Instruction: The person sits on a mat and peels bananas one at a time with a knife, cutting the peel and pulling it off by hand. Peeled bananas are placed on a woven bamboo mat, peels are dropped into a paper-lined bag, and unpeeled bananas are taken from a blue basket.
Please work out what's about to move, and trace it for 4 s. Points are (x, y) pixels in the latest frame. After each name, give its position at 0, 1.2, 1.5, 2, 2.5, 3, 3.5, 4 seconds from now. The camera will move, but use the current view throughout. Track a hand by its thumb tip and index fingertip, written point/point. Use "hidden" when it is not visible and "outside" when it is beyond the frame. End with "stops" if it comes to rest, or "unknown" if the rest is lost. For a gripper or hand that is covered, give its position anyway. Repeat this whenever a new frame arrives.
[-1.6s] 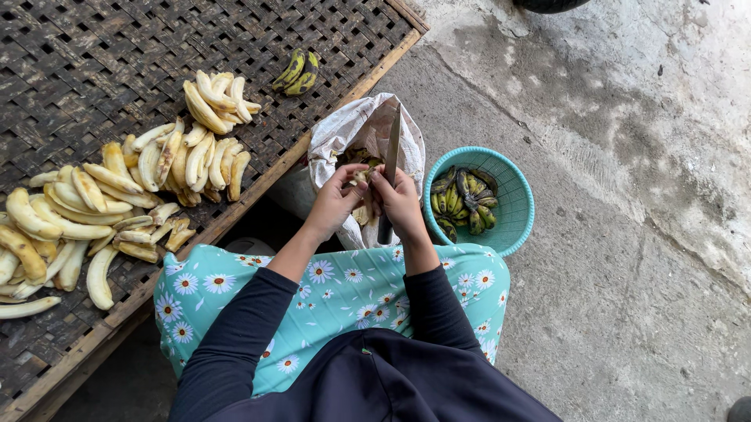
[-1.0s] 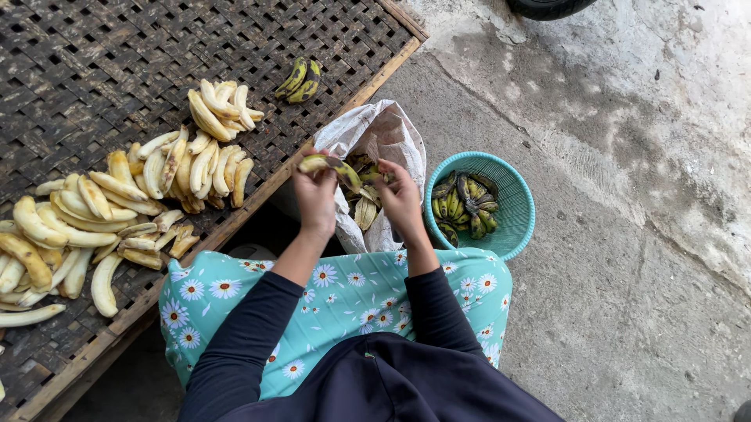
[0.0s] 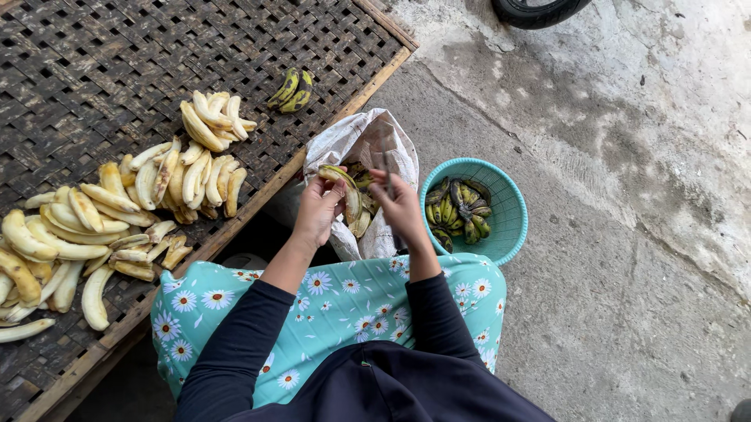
kitchen knife: (391, 182) (358, 191) (307, 214) (357, 189) (360, 192) (390, 188) (346, 196) (396, 180)
small banana: (337, 177) (316, 189) (289, 187) (332, 201) (332, 195) (332, 203) (349, 225) (321, 195)
left hand: (344, 181)/(347, 170) (294, 167)/(304, 159) (248, 164)/(268, 162) (312, 172)/(332, 175) (325, 185)/(337, 185) (291, 171)/(334, 171) (298, 174)/(363, 185) (313, 168)/(325, 165)
right hand: (371, 186)/(371, 171) (345, 212)/(344, 189) (326, 233)/(316, 200) (339, 213)/(343, 206) (340, 214)/(343, 215) (380, 187)/(378, 176) (353, 213)/(352, 204) (380, 198)/(375, 179)

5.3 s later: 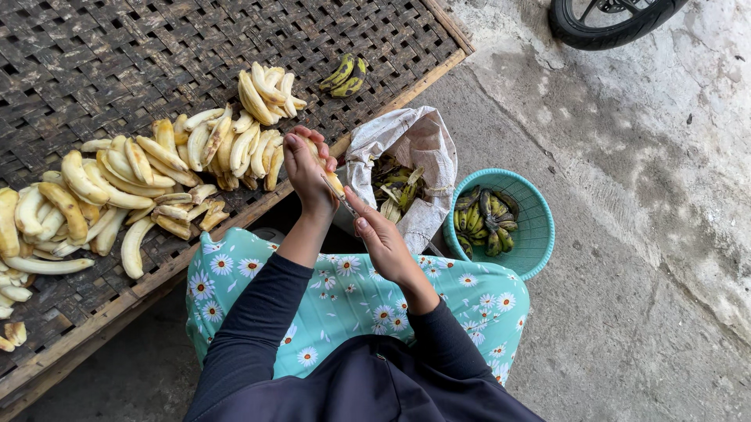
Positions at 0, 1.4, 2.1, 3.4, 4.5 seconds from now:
kitchen knife: (340, 198) hidden (432, 174) (406, 164) (405, 178)
small banana: (325, 171) (361, 184) hidden (260, 89) (260, 89)
small banana: (339, 74) (339, 74) (339, 74) (368, 157) (377, 160)
left hand: (289, 135)/(307, 135) (369, 160)/(374, 150) (313, 57)/(288, 31) (391, 179)/(399, 163) (376, 170)/(374, 149)
right hand: (357, 221)/(348, 190) (376, 205)/(384, 168) (430, 197)/(455, 165) (408, 185)/(413, 171) (387, 193)/(386, 185)

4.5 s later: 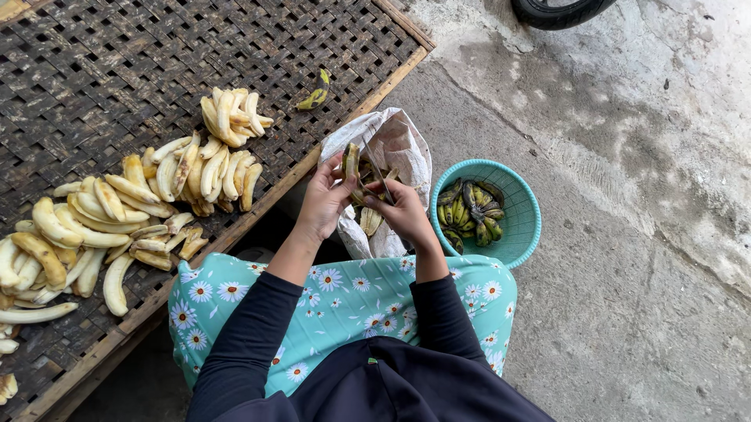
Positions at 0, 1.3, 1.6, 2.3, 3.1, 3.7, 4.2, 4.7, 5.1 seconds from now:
kitchen knife: (381, 182) (404, 166) (403, 173) (387, 186) (402, 170) (311, 207) (313, 203) (319, 187) (351, 180)
small banana: (351, 168) (366, 180) (356, 182) (350, 181) (355, 178) (295, 176) (300, 182) (327, 199) (335, 194)
left hand: (352, 177)/(348, 157) (368, 190)/(364, 169) (346, 174)/(351, 170) (340, 170)/(348, 167) (339, 165)/(338, 152) (257, 157)/(278, 144) (258, 154)/(281, 150) (295, 160)/(316, 165) (316, 166)/(342, 160)
right hand: (365, 198)/(364, 191) (383, 179)/(380, 180) (380, 180)/(379, 178) (371, 189)/(370, 185) (375, 188)/(375, 175) (331, 227)/(320, 196) (333, 221)/(323, 191) (341, 213)/(334, 181) (350, 205)/(349, 172)

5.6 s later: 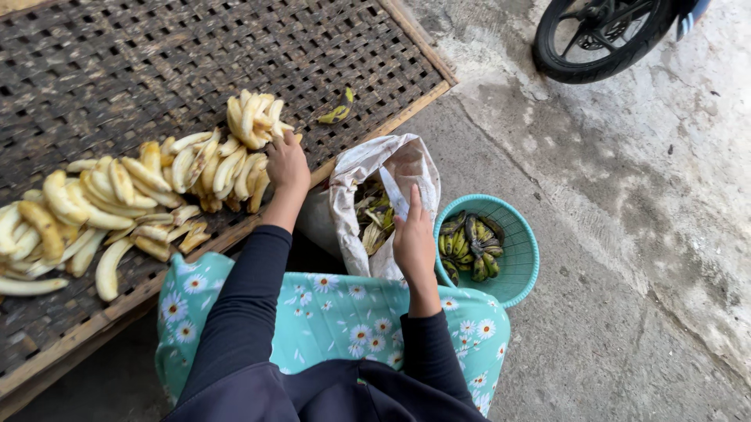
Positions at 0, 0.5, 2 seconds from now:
kitchen knife: (394, 195) (414, 192) (391, 198)
small banana: (289, 141) (283, 155) (283, 155)
small black-spotted banana: (340, 110) (340, 108) (363, 190)
left hand: (293, 146)/(286, 131) (352, 116)/(332, 95) (373, 208)/(383, 190)
right hand: (398, 219)/(418, 187) (416, 218)/(437, 195) (396, 215)/(398, 194)

